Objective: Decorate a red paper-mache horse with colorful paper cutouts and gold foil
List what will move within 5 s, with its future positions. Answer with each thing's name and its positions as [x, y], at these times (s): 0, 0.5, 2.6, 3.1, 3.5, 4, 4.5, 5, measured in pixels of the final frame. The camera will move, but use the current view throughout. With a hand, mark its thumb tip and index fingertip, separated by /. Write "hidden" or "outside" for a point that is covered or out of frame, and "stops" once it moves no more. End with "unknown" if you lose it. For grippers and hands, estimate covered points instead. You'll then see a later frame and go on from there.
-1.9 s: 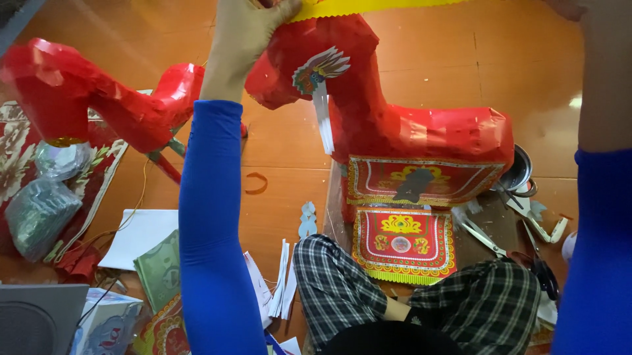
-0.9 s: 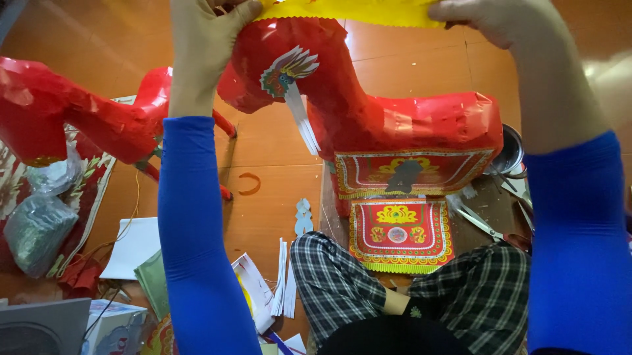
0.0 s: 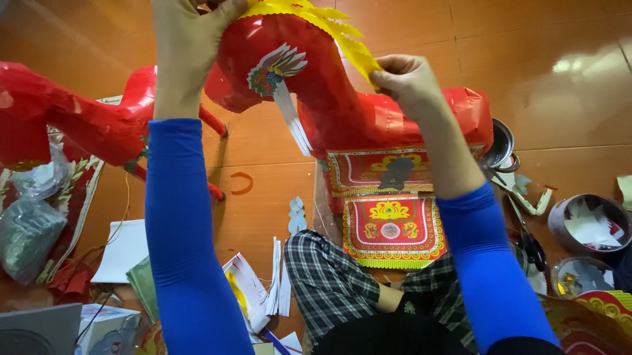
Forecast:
red paper-mache horse with decorations: [363, 120] [363, 120] [363, 120] [363, 120] [363, 120] [374, 101] [415, 77] [377, 84]
yellow paper mane strip: [326, 22] [317, 16] hidden hidden [344, 42] [344, 42] hidden hidden
right hand: [375, 75]/[371, 64] [351, 87]/[351, 71] [372, 78]/[373, 80] [403, 125]/[412, 104] [415, 188]/[414, 171] [362, 220]/[357, 208] [336, 97]/[359, 87] [322, 126]/[337, 118]

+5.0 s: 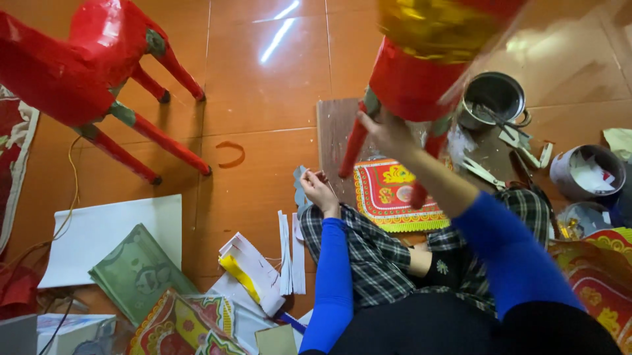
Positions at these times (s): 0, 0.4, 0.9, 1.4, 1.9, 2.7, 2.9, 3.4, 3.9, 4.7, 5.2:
red paper-mache horse with decorations: [420, 69] [393, 83] [408, 122] [398, 114] [396, 108] [395, 113] [394, 112] [397, 114] [410, 118] stops
thin glue brush: [497, 119] [497, 119] [497, 119] [497, 119] [497, 119] [497, 119] [497, 119] [497, 119] [505, 123] [515, 128] [482, 143]
left hand: [307, 171]/[309, 168] [326, 175]/[297, 172] [336, 187]/[330, 184] [349, 193]/[327, 182] [341, 198]/[323, 186] [346, 201]/[335, 189] [348, 199]/[337, 187] [345, 192]/[332, 190] [347, 181]/[333, 180] [324, 200]/[319, 193] [324, 197]/[319, 188]
right hand: [351, 115]/[362, 107] [432, 154]/[412, 140] [443, 153]/[444, 134] [458, 145]/[449, 121] [450, 195]/[448, 182] [438, 175]/[438, 163] [437, 174]/[437, 160] [440, 173]/[441, 162] [439, 183]/[450, 163] [505, 136]/[505, 134] [476, 165]/[482, 157]

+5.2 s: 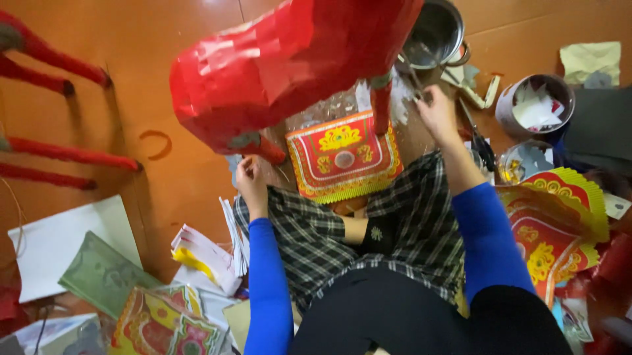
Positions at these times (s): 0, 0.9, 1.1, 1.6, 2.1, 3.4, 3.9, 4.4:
red paper-mache horse with decorations: [296, 64] [320, 40] [317, 34] [301, 47] [276, 52] [329, 28] [323, 24] [329, 16]
thin glue brush: [414, 79] outside outside [448, 57] [411, 49] [249, 142] [283, 130] [207, 144]
left hand: [257, 166]/[250, 157] [284, 144]/[265, 134] [284, 143]/[266, 134] [274, 149]/[256, 136] [244, 175]/[232, 163] [274, 152]/[252, 138] [269, 149]/[252, 140] [269, 150]/[254, 142]
right hand: [414, 104]/[420, 93] [483, 75]/[478, 53] [464, 70]/[465, 43] [457, 72]/[450, 60] [413, 64]/[412, 62] [278, 161]/[272, 152] [310, 153]/[300, 144] [242, 159]/[237, 154]

